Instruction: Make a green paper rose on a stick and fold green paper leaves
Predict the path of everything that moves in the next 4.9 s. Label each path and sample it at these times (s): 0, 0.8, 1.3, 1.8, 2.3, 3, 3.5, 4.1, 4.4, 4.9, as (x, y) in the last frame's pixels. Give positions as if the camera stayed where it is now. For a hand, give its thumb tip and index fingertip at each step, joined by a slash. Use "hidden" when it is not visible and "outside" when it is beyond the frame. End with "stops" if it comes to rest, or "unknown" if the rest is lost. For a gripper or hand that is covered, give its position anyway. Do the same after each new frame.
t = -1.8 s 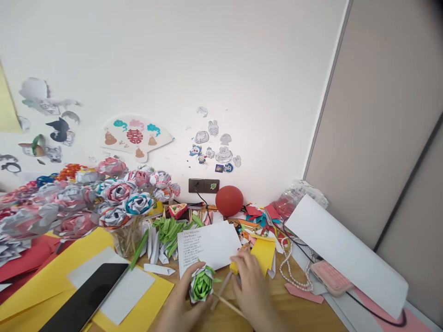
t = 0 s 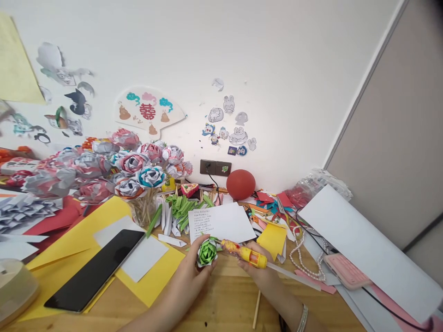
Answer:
green paper rose: (207, 252) (207, 253) (206, 252) (215, 265) (219, 270) (220, 272) stops
yellow hot glue gun: (248, 255) (248, 254) (244, 248) (239, 245) stops
left hand: (213, 258)/(210, 237) (211, 257)/(210, 237) (211, 258)/(209, 237) (214, 274)/(220, 246) (216, 280)/(223, 251) (218, 281)/(224, 250) (216, 282)/(224, 249) stops
right hand: (238, 259)/(244, 261) (238, 257)/(247, 262) (246, 250)/(246, 251) (241, 253)/(235, 248) (236, 258)/(229, 255) (236, 257)/(228, 259) (236, 260)/(226, 264) stops

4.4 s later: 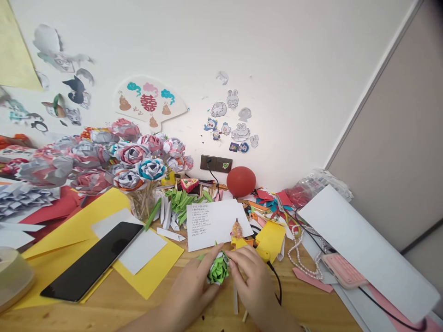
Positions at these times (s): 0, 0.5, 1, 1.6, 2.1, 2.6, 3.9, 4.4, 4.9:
left hand: (212, 279)/(221, 246) (214, 280)/(223, 247) (224, 284)/(227, 249) (226, 290)/(228, 249) (226, 287)/(228, 250) (227, 279)/(225, 246) (222, 285)/(228, 251) (211, 286)/(227, 253) (216, 284)/(225, 253)
right hand: (233, 260)/(222, 256) (233, 259)/(223, 257) (231, 259)/(224, 257) (232, 264)/(227, 259) (232, 267)/(227, 263) (232, 276)/(221, 254) (232, 263)/(226, 260) (235, 261)/(233, 273) (232, 262)/(230, 270)

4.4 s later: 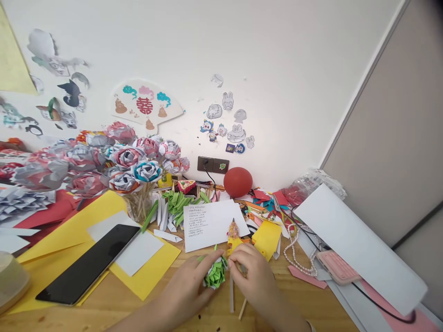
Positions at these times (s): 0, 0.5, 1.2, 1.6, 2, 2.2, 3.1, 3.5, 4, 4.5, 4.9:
green paper rose: (215, 272) (214, 272) (218, 283) (207, 262) (211, 268) (205, 259) (222, 277) (220, 291) (221, 296) (223, 299) (222, 305)
left hand: (207, 285)/(223, 253) (213, 284)/(221, 253) (214, 293)/(226, 254) (213, 272)/(206, 240) (218, 278)/(210, 246) (214, 263)/(203, 239) unknown
right hand: (231, 261)/(229, 272) (228, 261)/(226, 269) (226, 259)/(222, 261) (223, 261)/(222, 265) (227, 251)/(227, 261) (223, 258)/(225, 265) (229, 252)/(225, 254) (219, 265)/(219, 266) (219, 275)/(219, 270) (224, 278)/(222, 277) (226, 279)/(223, 281)

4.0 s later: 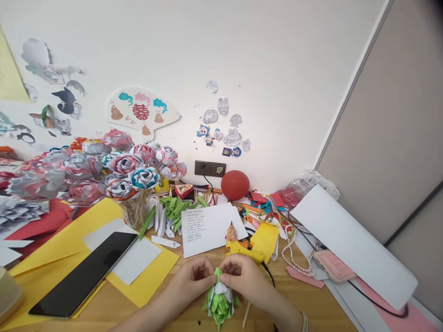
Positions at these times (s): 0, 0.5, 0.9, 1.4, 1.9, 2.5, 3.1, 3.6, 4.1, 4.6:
green paper rose: (220, 301) (222, 304) (222, 310) (215, 270) (213, 277) (209, 274) (208, 276) (204, 271) (200, 260) (195, 253)
yellow hot glue gun: (234, 244) (234, 244) (234, 244) (234, 244) (234, 244) (234, 244) (234, 244) (234, 244) (235, 245) (246, 255)
left hand: (221, 277)/(212, 281) (217, 281)/(215, 288) (217, 282)/(216, 292) (216, 282)/(218, 252) (217, 286)/(224, 255) (210, 275)/(219, 253) (212, 277)/(217, 258) (211, 274)/(211, 255) (209, 268)/(207, 246) (203, 258)/(199, 237)
right hand: (219, 280)/(218, 275) (223, 282)/(221, 281) (225, 284)/(223, 285) (223, 256)/(228, 260) (221, 263)/(222, 268) (221, 270)/(211, 264) (229, 268)/(216, 271) (229, 262)/(218, 262) (250, 254)/(241, 246) (237, 260)/(236, 256)

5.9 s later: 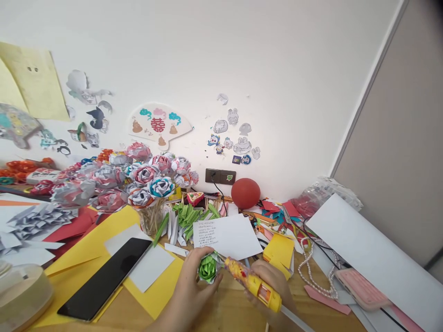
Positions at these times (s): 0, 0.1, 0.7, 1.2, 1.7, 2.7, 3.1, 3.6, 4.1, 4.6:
green paper rose: (208, 267) (207, 267) (210, 272) (210, 272) (210, 269) (218, 278) (218, 279) (218, 280) (219, 283) (217, 285)
yellow hot glue gun: (255, 285) (257, 288) (250, 286) (249, 284) (249, 280) (237, 261) stops
left hand: (215, 270)/(213, 252) (215, 269)/(212, 253) (215, 273)/(214, 259) (215, 272)/(214, 258) (213, 271)/(214, 257) (222, 284)/(224, 259) (223, 285)/(226, 262) stops
right hand: (246, 291)/(247, 283) (246, 296)/(247, 284) (241, 290)/(250, 286) (242, 286)/(249, 286) (243, 283)/(252, 288) (243, 289)/(225, 261) (240, 292)/(225, 260) (236, 291)/(224, 262) (254, 260)/(255, 286) (229, 299)/(222, 264)

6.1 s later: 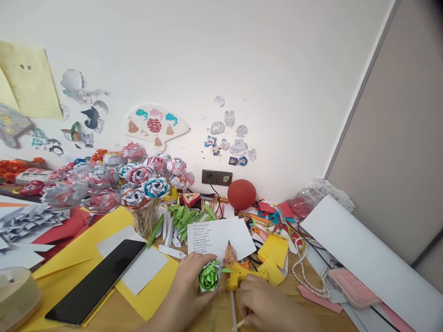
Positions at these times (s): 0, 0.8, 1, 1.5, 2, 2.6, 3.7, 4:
green paper rose: (210, 277) (214, 285) (217, 290) (219, 299) (220, 302) (220, 304) (221, 301) (220, 300)
thin wooden stick: (242, 323) (247, 310) (233, 278) (230, 282) (229, 285) (239, 290) (237, 307) (238, 299)
left hand: (212, 282)/(217, 260) (213, 289)/(222, 268) (216, 293)/(226, 272) (221, 299)/(231, 278) (220, 300)/(231, 280) (217, 300)/(232, 282) (223, 302)/(231, 280) (220, 299)/(231, 278)
right hand: (239, 328)/(243, 327) (243, 324)/outside (235, 278)/(230, 282) (233, 282)/(232, 287) (235, 286)/(228, 286) (232, 291)/(232, 294) (235, 285)/(228, 277) (233, 285)/(229, 281)

